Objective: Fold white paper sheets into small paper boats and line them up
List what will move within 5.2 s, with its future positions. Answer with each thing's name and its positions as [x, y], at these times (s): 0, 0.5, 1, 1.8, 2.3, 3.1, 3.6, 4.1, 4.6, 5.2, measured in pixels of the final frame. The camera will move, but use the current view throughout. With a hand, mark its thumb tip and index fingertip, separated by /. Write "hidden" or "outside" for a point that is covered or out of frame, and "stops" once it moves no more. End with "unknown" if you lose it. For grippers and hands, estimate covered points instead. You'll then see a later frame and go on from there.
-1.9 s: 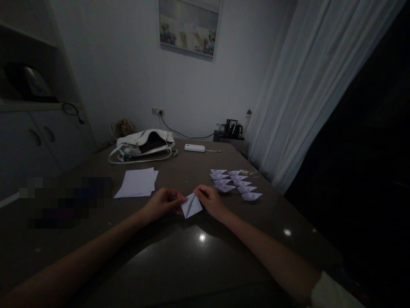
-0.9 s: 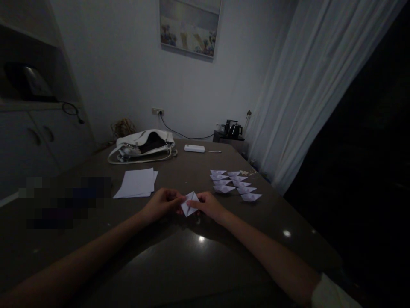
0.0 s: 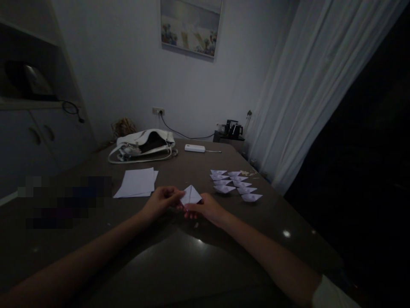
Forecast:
left hand: [187, 193]/[182, 201] [188, 201]/[186, 203] [185, 197]/[179, 202] [185, 193]/[182, 198] [185, 194]/[184, 197] [186, 197]/[185, 201] [187, 199]/[185, 205] [188, 200]/[186, 206] [189, 202]/[188, 208] [189, 202]/[183, 211]
right hand: [184, 206]/[184, 210] [192, 193]/[193, 198] [192, 193]/[191, 196] [195, 189]/[190, 194] [193, 191]/[192, 196] [191, 193]/[193, 192] [191, 194]/[190, 201] [192, 192]/[191, 201] [190, 196]/[191, 203] [191, 193]/[195, 204]

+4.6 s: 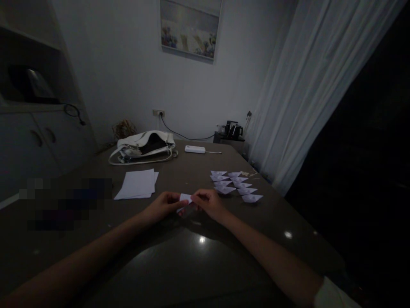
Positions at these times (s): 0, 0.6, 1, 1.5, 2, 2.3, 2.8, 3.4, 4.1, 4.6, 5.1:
left hand: [190, 203]/[188, 209] [190, 203]/[184, 212] [190, 201]/[184, 213] [190, 205]/[185, 216] [190, 204]/[188, 214] [190, 204]/[190, 213] [191, 209]/[187, 217] [190, 208]/[191, 197] [191, 205]/[192, 197] [186, 198]/[188, 194] [188, 202]/[186, 199]
right hand: [191, 196]/[192, 204] [192, 193]/[196, 205] [195, 190]/[198, 202] [191, 202]/[193, 207] [188, 207]/[186, 214] [191, 199]/[190, 212] [192, 196]/[191, 211] [195, 190]/[194, 203] [188, 201]/[190, 203] [191, 198]/[188, 194] [194, 201]/[190, 203]

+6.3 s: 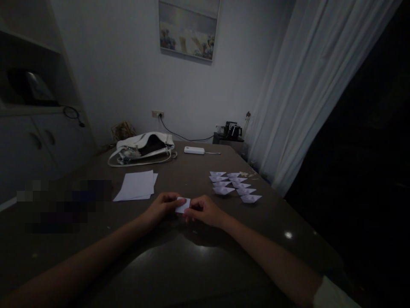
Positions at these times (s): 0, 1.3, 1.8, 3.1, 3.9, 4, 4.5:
folded white paper boat: [183, 205] [184, 205] [186, 200] [186, 196] [187, 197] [186, 201] [185, 196]
left hand: [186, 200]/[184, 207] [187, 201]/[182, 207] [185, 198]/[183, 203] [180, 193]/[178, 194] [187, 207]/[186, 197] [188, 212]/[188, 200] [185, 199]/[183, 198]
right hand: [184, 212]/[184, 218] [184, 214]/[185, 220] [185, 211]/[186, 216] [196, 192]/[198, 192] [196, 192]/[199, 193] [194, 195]/[197, 195] [195, 193]/[199, 192]

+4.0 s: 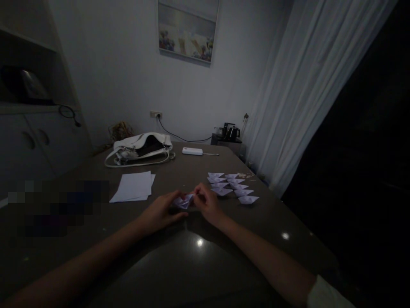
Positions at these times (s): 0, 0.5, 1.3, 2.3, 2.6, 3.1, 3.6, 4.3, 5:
left hand: [186, 212]/[186, 200] [183, 200]/[181, 198] [184, 204]/[183, 203] [179, 211]/[177, 215] [179, 211]/[176, 215] [179, 212]/[176, 216] [177, 211]/[175, 214] [176, 203]/[170, 212] [180, 207]/[175, 214]
right hand: [193, 195]/[195, 195] [193, 194]/[197, 193] [186, 202]/[189, 205] [185, 213]/[186, 215] [190, 211]/[187, 215] [185, 213]/[183, 213] [184, 211]/[186, 211] [191, 197]/[193, 206] [190, 203]/[188, 205]

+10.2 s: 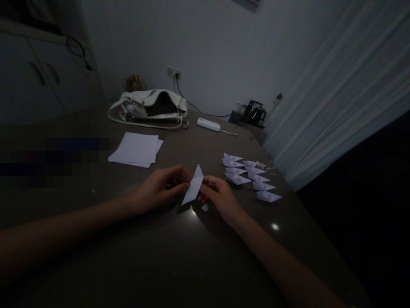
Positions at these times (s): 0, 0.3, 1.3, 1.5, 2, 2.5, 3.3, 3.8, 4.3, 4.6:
folded white paper boat: [193, 187] [194, 186] [192, 198] [193, 193] [193, 191] [193, 193] [192, 202] [195, 191] [200, 187] [201, 189]
left hand: [191, 185]/[192, 181] [192, 186]/[192, 185] [191, 200]/[192, 197] [192, 195]/[195, 193] [193, 196]/[189, 199] [192, 196]/[201, 191] [189, 199]/[191, 202] [193, 190]/[199, 192] [194, 199]/[199, 192] [190, 182]/[191, 184]
right hand: [197, 185]/[194, 185] [197, 185]/[194, 185] [189, 200]/[188, 193] [190, 195]/[188, 192] [194, 194]/[193, 193] [190, 194]/[190, 194] [190, 202]/[187, 201] [193, 194]/[192, 197] [199, 191]/[198, 197] [202, 191]/[200, 201]

